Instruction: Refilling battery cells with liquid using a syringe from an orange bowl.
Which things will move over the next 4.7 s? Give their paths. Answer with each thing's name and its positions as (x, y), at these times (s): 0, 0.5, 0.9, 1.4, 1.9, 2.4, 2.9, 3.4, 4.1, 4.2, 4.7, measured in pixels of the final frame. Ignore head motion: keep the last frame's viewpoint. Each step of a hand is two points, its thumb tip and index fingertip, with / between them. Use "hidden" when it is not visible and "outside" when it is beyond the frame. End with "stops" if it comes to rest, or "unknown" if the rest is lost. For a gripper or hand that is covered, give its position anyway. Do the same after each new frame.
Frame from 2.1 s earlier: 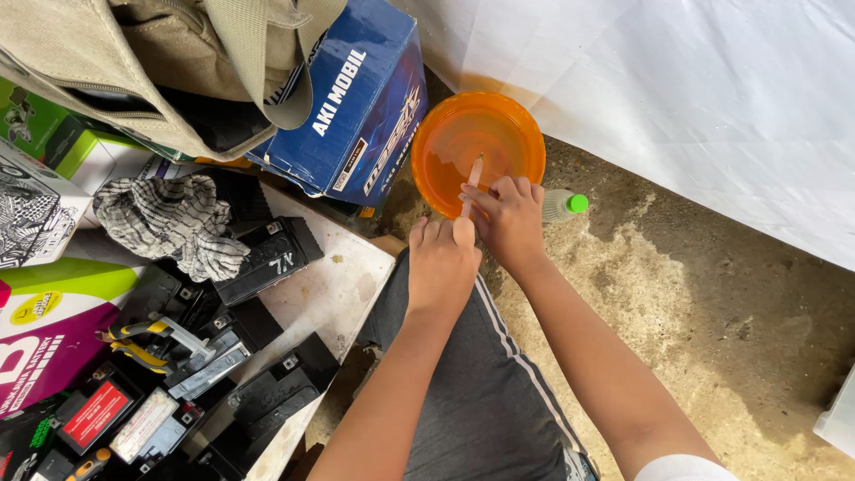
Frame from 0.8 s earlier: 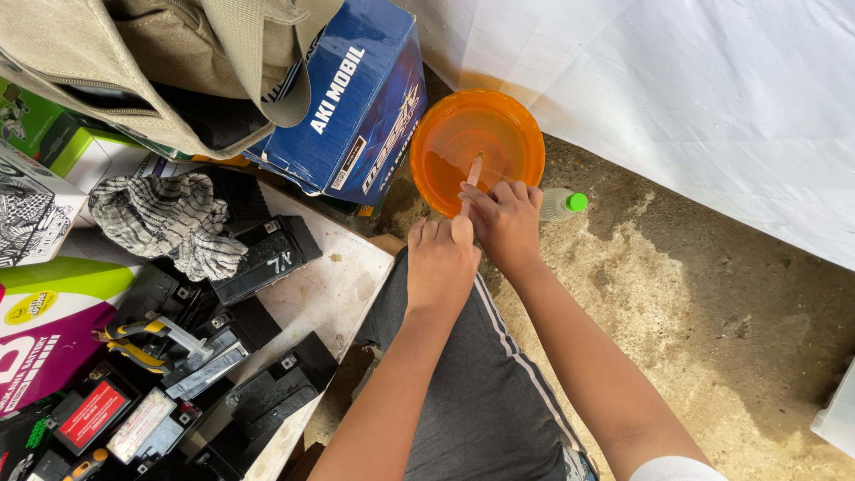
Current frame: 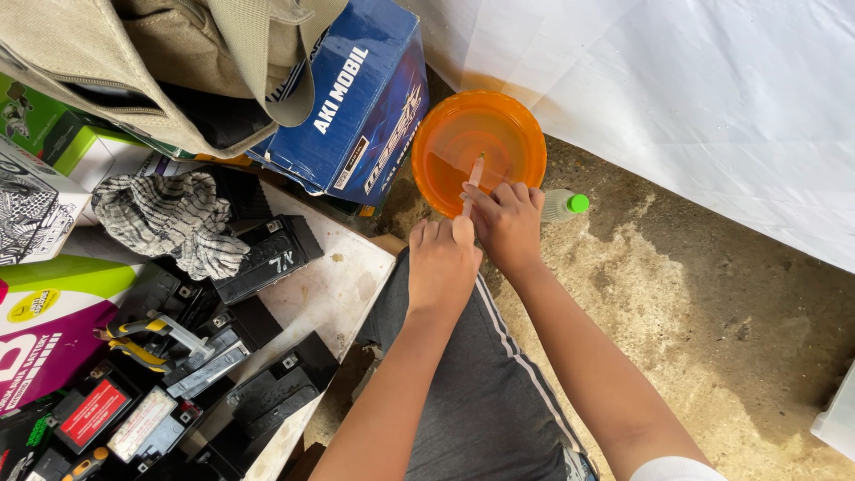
large clear plastic syringe with green needle hub: (472, 188) (472, 188) (471, 190) (467, 206) (378, 360) outside outside outside outside outside outside
left hand: (462, 242)/(463, 227) (463, 241)/(462, 227) (461, 240)/(462, 227) (451, 267)/(441, 242) (373, 369)/(333, 348) outside outside outside outside outside outside
right hand: (474, 206)/(468, 189) (474, 206)/(468, 189) (473, 204)/(467, 191) (472, 209)/(465, 196) (370, 342)/(363, 328) outside (169, 415)/(141, 389) (191, 431)/(168, 437) (183, 418)/(168, 406) stops

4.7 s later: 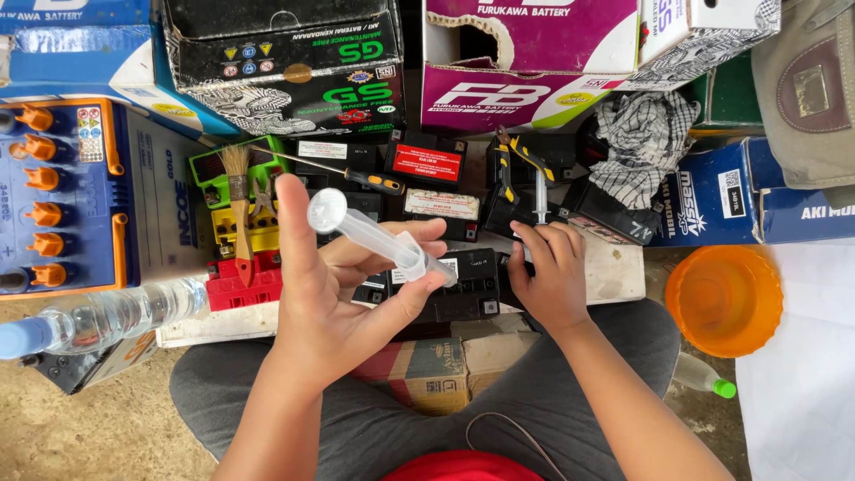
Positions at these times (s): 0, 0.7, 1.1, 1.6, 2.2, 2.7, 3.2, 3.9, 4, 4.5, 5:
large clear plastic syringe with green needle hub: (401, 253) (396, 261) (398, 265) (400, 264) (415, 269) (417, 278) stops
left hand: (430, 288)/(290, 184) (427, 284)/(267, 220) (427, 291)/(281, 239) (430, 291)/(290, 232) (434, 291)/(358, 249) (429, 295)/(358, 273) (432, 287)/(346, 269) (431, 303)/(363, 271) (433, 304)/(363, 269) (437, 301)/(346, 260) (439, 301)/(368, 269)

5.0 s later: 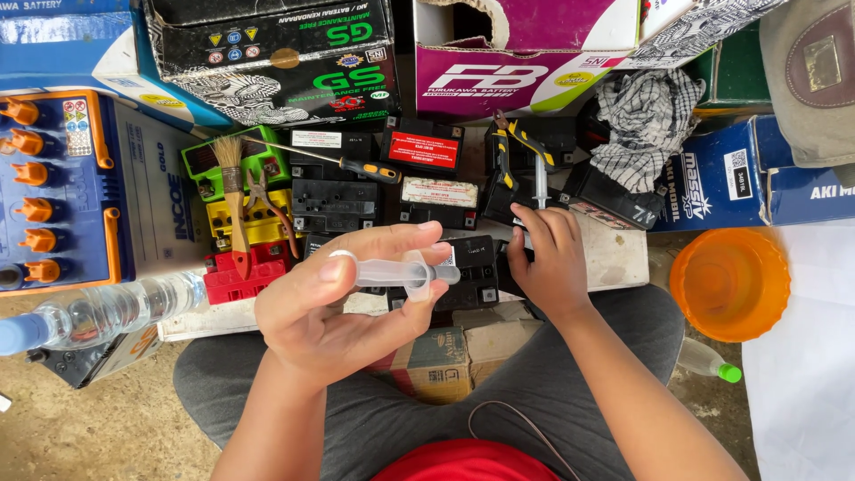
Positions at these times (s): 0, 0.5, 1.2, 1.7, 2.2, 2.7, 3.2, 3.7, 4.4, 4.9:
left hand: (434, 294)/(354, 262) (434, 288)/(350, 258) (433, 286)/(359, 265) (435, 280)/(360, 264) (431, 282)/(335, 258) (430, 283)/(374, 242) (434, 288)/(375, 236) (432, 286)/(371, 256) stops

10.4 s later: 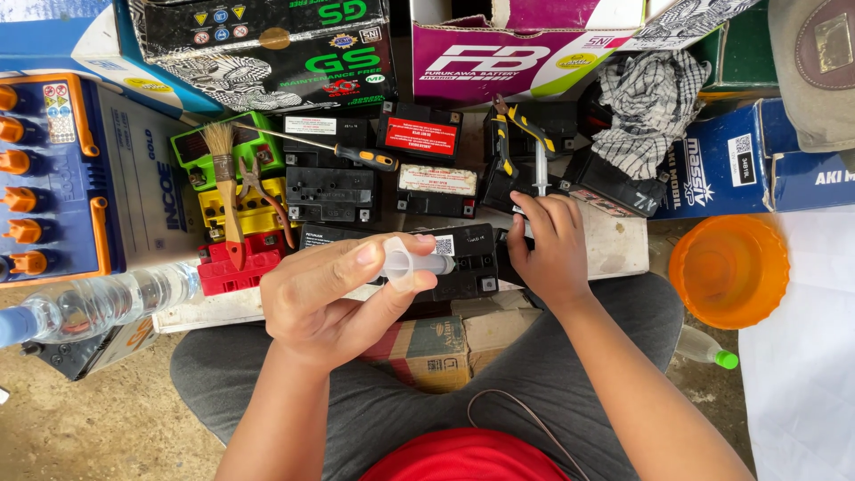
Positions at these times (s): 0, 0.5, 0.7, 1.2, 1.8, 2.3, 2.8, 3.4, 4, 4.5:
large clear plastic syringe with green needle hub: (403, 263) (404, 263) (404, 262) (402, 250) (432, 176) (511, 180) (605, 154) (568, 171) (556, 171) (550, 176)
left hand: (424, 278)/(374, 253) (426, 280)/(379, 252) (424, 278)/(379, 250) (418, 270)/(379, 231) (441, 191)/(415, 95) (518, 191)/(451, 42) (415, 187)/(415, 155) (398, 195)/(408, 187) stops
right hand: (519, 216)/(513, 195) (519, 216)/(514, 195) (519, 216)/(513, 196) (518, 216)/(512, 195) (543, 212)/(543, 191) (555, 172)/(516, 97) (683, 111)/(636, 81) (621, 144)/(582, 130) (612, 142)/(567, 138) (608, 141)/(547, 151)

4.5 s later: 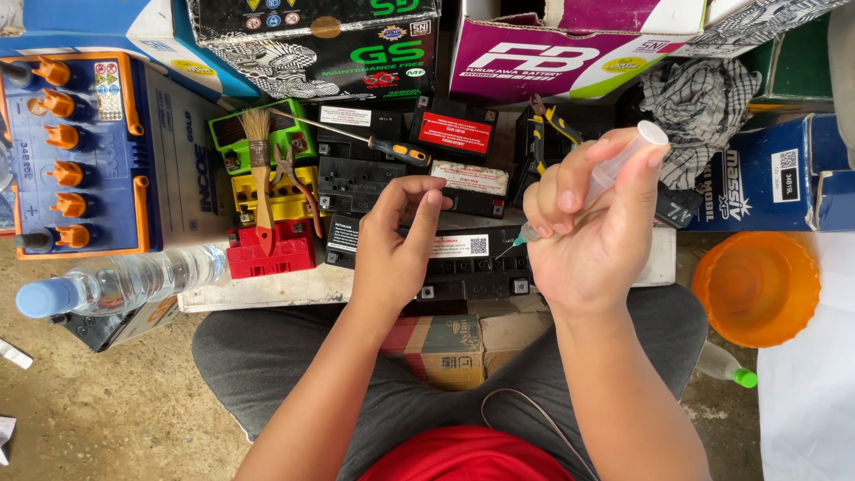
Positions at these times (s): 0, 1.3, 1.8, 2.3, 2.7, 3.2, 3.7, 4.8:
large clear plastic syringe with green needle hub: (594, 186) (607, 203) (614, 213) (614, 218) (601, 226) (607, 229) (612, 232) (725, 304)
right hand: (661, 155)/(593, 160) (681, 178)/(598, 205) (699, 190)/(596, 221) (697, 198)/(595, 221) (679, 209)/(585, 226) (696, 210)/(588, 231) (741, 236)/(591, 243) outside/(699, 318)

